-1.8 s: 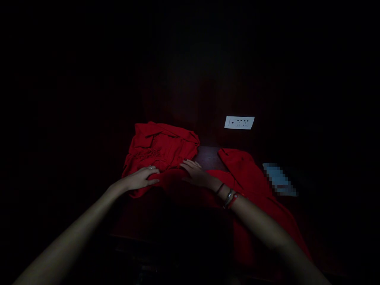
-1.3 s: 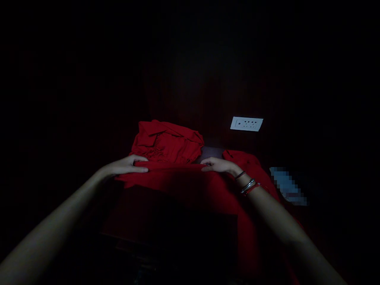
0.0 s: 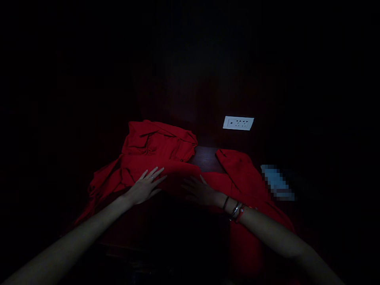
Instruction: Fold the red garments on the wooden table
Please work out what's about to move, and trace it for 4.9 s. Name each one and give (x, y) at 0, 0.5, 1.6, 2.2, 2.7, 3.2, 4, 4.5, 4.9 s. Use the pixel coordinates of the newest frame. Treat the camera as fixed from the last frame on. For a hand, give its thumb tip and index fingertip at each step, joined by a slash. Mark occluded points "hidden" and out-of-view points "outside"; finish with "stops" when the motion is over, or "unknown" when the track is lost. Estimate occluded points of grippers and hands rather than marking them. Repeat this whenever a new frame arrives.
red long-sleeved shirt: (224, 198) (226, 206) (225, 204) (226, 193) (224, 205) (225, 193) (226, 210) (226, 197) (226, 196)
left hand: (158, 185)/(164, 175) (111, 177)/(111, 165) (150, 186)/(151, 181) (148, 181)/(143, 180) (143, 182)/(142, 183) (123, 186)/(116, 182) (145, 181)/(149, 173) (133, 167)/(132, 160) (120, 194)/(118, 181)
right hand: (186, 199)/(181, 186) (184, 174)/(181, 172) (169, 176)/(177, 177) (158, 162)/(152, 148) (190, 179)/(183, 171) (173, 181)/(167, 165) (178, 186)/(173, 167) (181, 185)/(173, 171) (171, 188)/(164, 177)

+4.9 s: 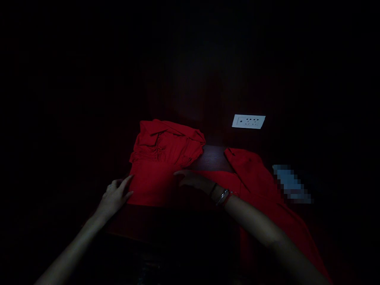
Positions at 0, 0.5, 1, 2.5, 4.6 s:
red long-sleeved shirt: (236, 196) (234, 202) (239, 204) (239, 214) (241, 212)
left hand: (132, 190)/(130, 177) (143, 182)/(145, 178) (213, 209)/(212, 197) (220, 180)/(218, 169) (237, 189)/(231, 177)
right hand: (180, 186)/(173, 175) (177, 163)/(159, 153) (215, 175)/(207, 177) (240, 190)/(241, 178) (276, 190)/(272, 172)

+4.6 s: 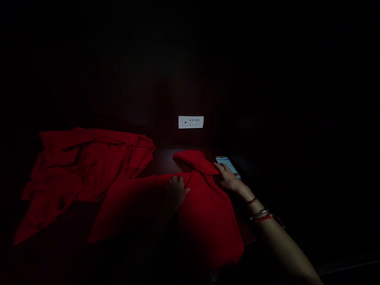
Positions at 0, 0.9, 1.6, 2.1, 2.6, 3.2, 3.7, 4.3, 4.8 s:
red long-sleeved shirt: (193, 207) (193, 207) (190, 204) (190, 201) (189, 203) (190, 198) (189, 197) (191, 204) (189, 208)
left hand: (188, 187)/(181, 176) (187, 176)/(189, 172) (181, 167)/(175, 162) (175, 166)/(175, 162) unknown
right hand: (217, 177)/(213, 162) (200, 165)/(196, 163) unknown

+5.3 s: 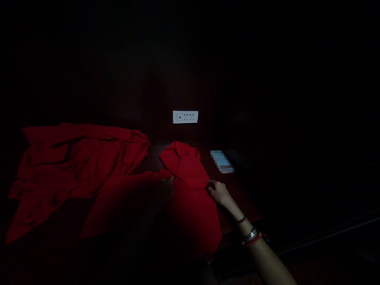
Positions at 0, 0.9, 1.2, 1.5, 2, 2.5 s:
left hand: (169, 186)/(172, 175) (175, 189)/(174, 174) (177, 190)/(169, 173) (179, 183)/(170, 167) (182, 184)/(172, 167) (181, 185)/(169, 168)
right hand: (210, 189)/(205, 184) (198, 201)/(195, 188) (203, 201)/(199, 188) (202, 195)/(198, 181) (192, 168)/(192, 161) (193, 186)/(187, 180)

